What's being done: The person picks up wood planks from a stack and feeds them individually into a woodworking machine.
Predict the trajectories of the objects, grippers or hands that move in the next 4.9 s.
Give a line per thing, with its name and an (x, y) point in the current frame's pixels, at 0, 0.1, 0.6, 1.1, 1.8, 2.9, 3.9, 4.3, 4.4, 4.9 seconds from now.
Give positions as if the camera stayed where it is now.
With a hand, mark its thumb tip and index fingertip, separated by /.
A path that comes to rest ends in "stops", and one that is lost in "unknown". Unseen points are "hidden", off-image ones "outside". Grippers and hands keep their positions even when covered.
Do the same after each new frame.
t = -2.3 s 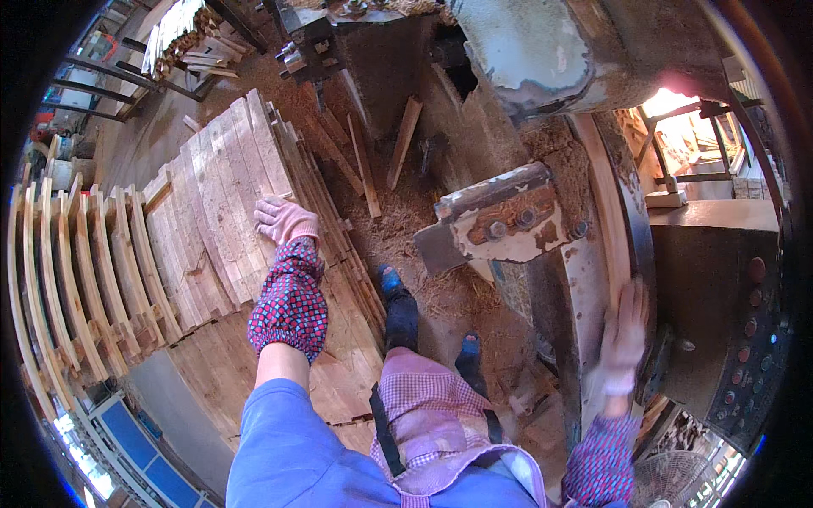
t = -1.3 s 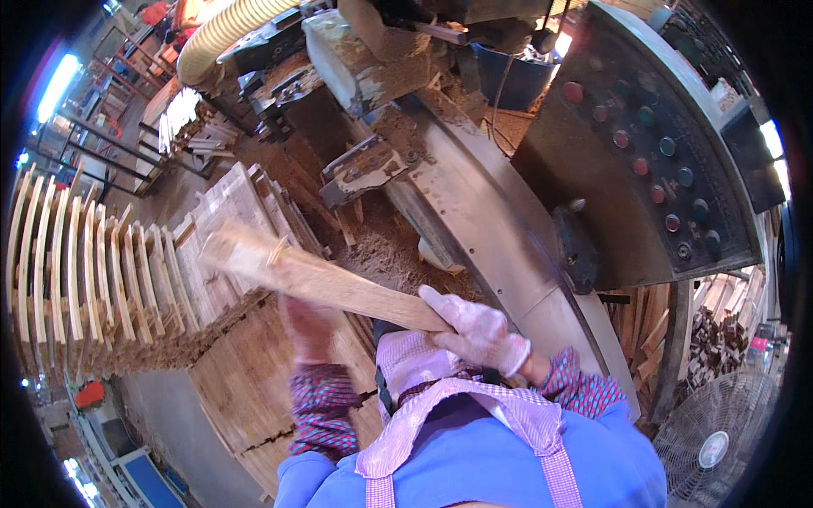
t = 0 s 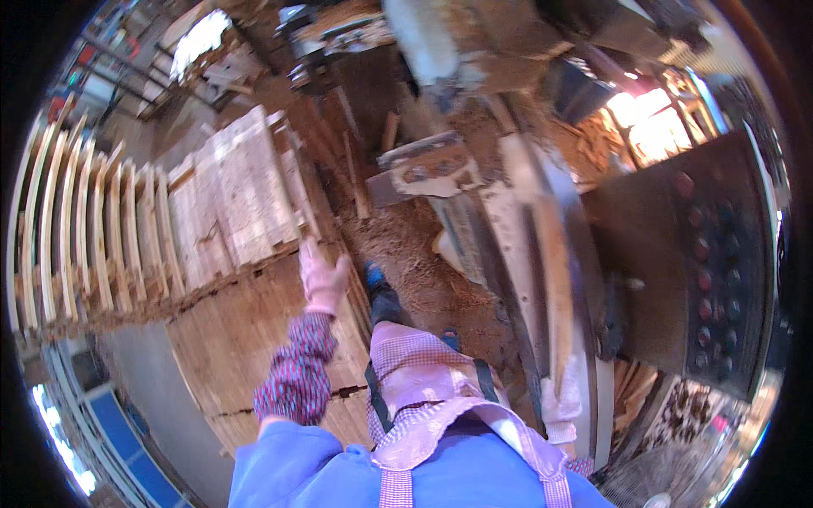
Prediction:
wood plank: (556, 286) (544, 270) (517, 136) hidden hidden hidden hidden hidden hidden hidden
wood plank: hidden (265, 170) (265, 170) (391, 219) (514, 157) hidden hidden hidden hidden hidden
wood plank: hidden (251, 174) (251, 174) (361, 217) (405, 220) (514, 133) hidden hidden hidden hidden
wood plank: hidden hidden hidden hidden (264, 191) (261, 167) (540, 178) (526, 138) (526, 138) hidden
wood plank: hidden hidden hidden hidden hidden (246, 181) (415, 214) (487, 216) (538, 270) (524, 164)
left hand: (346, 259)/(310, 233) (312, 241)/(274, 225) (289, 213)/(271, 206) (437, 308)/(429, 274) (464, 288)/(441, 257) (290, 215)/(274, 205) (453, 297)/(435, 264) (494, 327)/(486, 276) (449, 307)/(431, 266) (275, 225)/(243, 214)
right hand: (543, 383)/(568, 358) (550, 362)/(570, 339) (525, 160)/(523, 137) (459, 364)/(475, 319) (531, 225)/(542, 197) (529, 183)/(531, 159) (538, 240)/(548, 217) (508, 351)/(536, 301) (530, 374)/(557, 339) (559, 240)/(565, 215)

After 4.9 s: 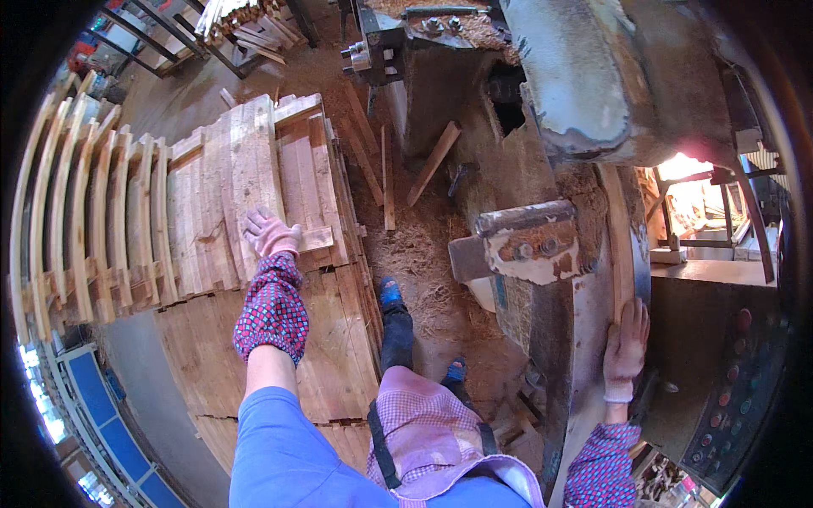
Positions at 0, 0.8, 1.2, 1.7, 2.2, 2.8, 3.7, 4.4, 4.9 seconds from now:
wood plank: (266, 168) (562, 313) (612, 296) (628, 228) hidden hidden hidden hidden hidden
wood plank: (246, 171) (545, 340) (532, 347) (554, 300) (617, 271) hidden hidden hidden hidden
wood plank: hidden (250, 181) (250, 181) (250, 181) (250, 181) (329, 254) (611, 251) hidden hidden
wood plank: hidden (235, 185) (235, 185) (235, 185) (235, 185) (313, 265) (499, 292) (614, 289) (614, 226)
wood plank: hidden hidden hidden hidden hidden (238, 191) (238, 191) (238, 191) (270, 216)
wood plank: hidden hidden hidden hidden hidden hidden hidden (218, 181) (250, 206)
left hand: (290, 229)/(251, 210) (548, 434)/(546, 392) (535, 427)/(534, 389) (534, 425)/(542, 376) (278, 230)/(241, 213) (373, 336)/(363, 301) (526, 399)/(504, 349) (273, 231)/(232, 216) (271, 248)/(269, 233)
right hand: (617, 325)/(630, 300) (543, 467)/(576, 436) (589, 371)/(614, 353) (531, 432)/(566, 387) (609, 364)/(625, 342) (460, 398)/(474, 340) (600, 328)/(617, 295) (602, 381)/(616, 361) (567, 296)/(576, 261)

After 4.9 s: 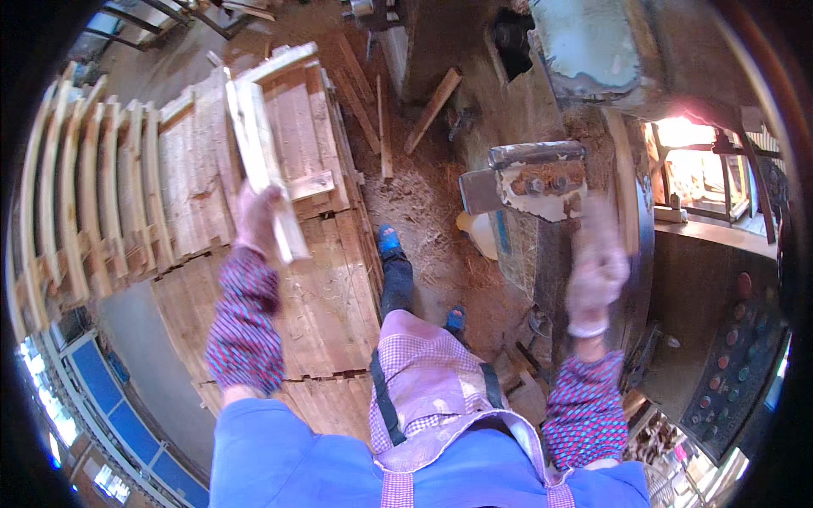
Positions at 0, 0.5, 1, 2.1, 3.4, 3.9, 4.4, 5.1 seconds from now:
wood plank: (268, 165) (612, 314) (632, 179) hidden hidden hidden hidden hidden
wood plank: (248, 155) (574, 314) (568, 274) (625, 168) hidden hidden hidden hidden
wood plank: hidden (222, 147) (222, 147) (222, 147) (599, 161) (609, 125) hidden hidden
wood plank: hidden hidden hidden (203, 147) (515, 241) (609, 314) (631, 182) hidden
wood plank: hidden hidden hidden hidden (211, 149) (211, 149) (211, 149) (388, 209)
wood plank: hidden hidden hidden hidden hidden hidden (193, 146) (378, 249)
left hand: (271, 197)/(267, 183) (548, 366)/(537, 319) (544, 338)/(528, 293) (239, 199)/(213, 184) (512, 314)/(499, 280) (433, 303)/(419, 269) (232, 188)/(195, 179) (426, 325)/(418, 287)
right hand: (577, 237)/(586, 203) (558, 410)/(587, 381) (615, 237)/(624, 211) (630, 202)/(634, 175) (627, 245)/(641, 235) (567, 395)/(592, 374) (633, 236)/(642, 212) (444, 370)/(463, 308)

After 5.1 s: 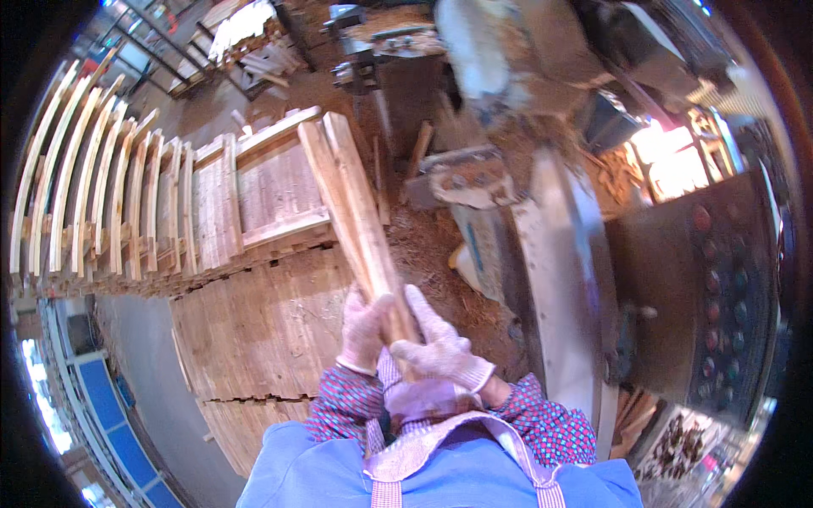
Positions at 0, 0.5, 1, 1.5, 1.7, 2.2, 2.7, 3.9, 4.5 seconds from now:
wood plank: (368, 229) (559, 267) (563, 193) hidden hidden hidden hidden hidden hidden
wood plank: (343, 229) (452, 255) (462, 252) (565, 250) (566, 204) hidden hidden hidden hidden
wood plank: (232, 197) (232, 197) (232, 197) (232, 197) (232, 197) (229, 175) (327, 238) (561, 173) hidden
wood plank: hidden hidden hidden (218, 201) (218, 201) (219, 181) (318, 246) (463, 210) (568, 228)
left hand: (382, 293)/(382, 273) (445, 300)/(434, 272) (471, 283)/(469, 262) (321, 256)/(294, 243) (252, 235)/(223, 227) (233, 212)/(226, 207) (351, 274)/(351, 264) (507, 324)/(488, 277) (307, 223)/(294, 250)
right hand: (403, 341)/(420, 291) (553, 364)/(567, 342) (522, 312)/(513, 277) (569, 362)/(585, 342) (587, 285)/(595, 262) (506, 235)/(506, 208) (442, 324)/(448, 292) (517, 329)/(530, 280) (576, 329)/(588, 308)

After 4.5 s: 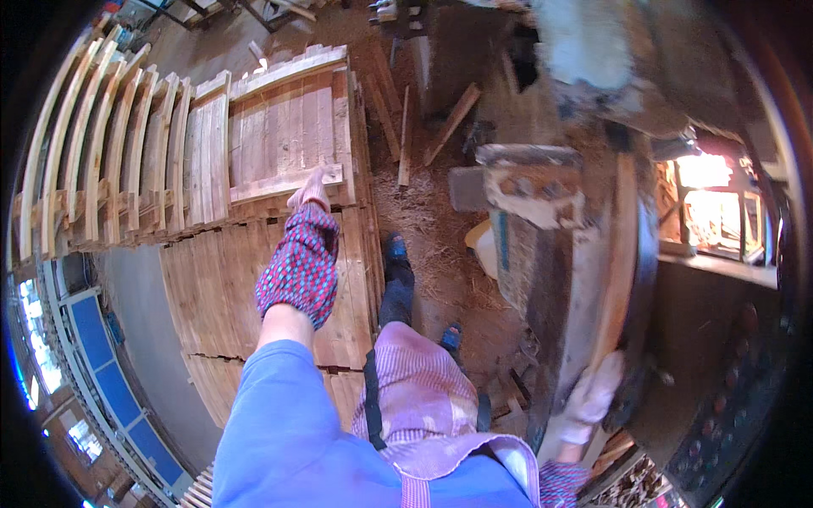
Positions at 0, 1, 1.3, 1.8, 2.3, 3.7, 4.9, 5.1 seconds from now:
thin wood strip: (285, 182) (281, 275) (346, 321) (600, 331) (613, 284) (434, 259) (417, 293) (437, 323)
thin wood strip: (286, 190) (276, 285) (337, 337) (555, 320) (525, 261) (278, 249) (281, 266) (284, 260)
left hand: (315, 177)/(297, 205) (330, 295)/(310, 294) (404, 366)/(395, 350) (511, 424)/(509, 365) (489, 379)/(480, 321) (317, 305)/(295, 298) (318, 310)/(294, 314) (316, 305)/(303, 300)
right hand: (594, 369)/(613, 351) (486, 356)/(484, 335) (466, 394)/(473, 357) (548, 424)/(574, 410) (573, 382)/(596, 365) (442, 306)/(446, 299) (429, 290)/(432, 287) (433, 313)/(439, 310)

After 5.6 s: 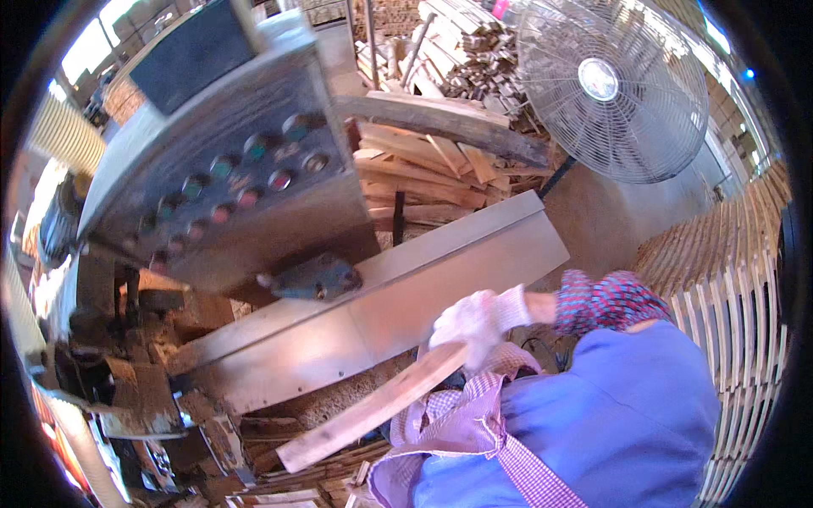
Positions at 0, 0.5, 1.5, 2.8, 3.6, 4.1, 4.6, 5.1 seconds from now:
thin wood strip: (379, 404) (492, 148) hidden hidden hidden hidden hidden hidden
wood plank: outside outside outside outside (255, 448) (207, 372) (177, 396) hidden
wood plank: hidden hidden hidden outside (268, 504) (242, 470) (273, 381) (215, 349)
left hand: (344, 460)/(349, 458) (312, 458)/(319, 452) (336, 400)/(326, 385) outside (321, 468)/(306, 469) (313, 441)/(291, 442) (342, 436)/(314, 440) outside
right hand: (472, 361)/(453, 351) (551, 199)/(546, 187) (360, 416)/(308, 396) (254, 435)/(239, 430) (376, 380)/(340, 375) (250, 355)/(227, 346) (389, 345)/(353, 326) (254, 320)/(235, 309)

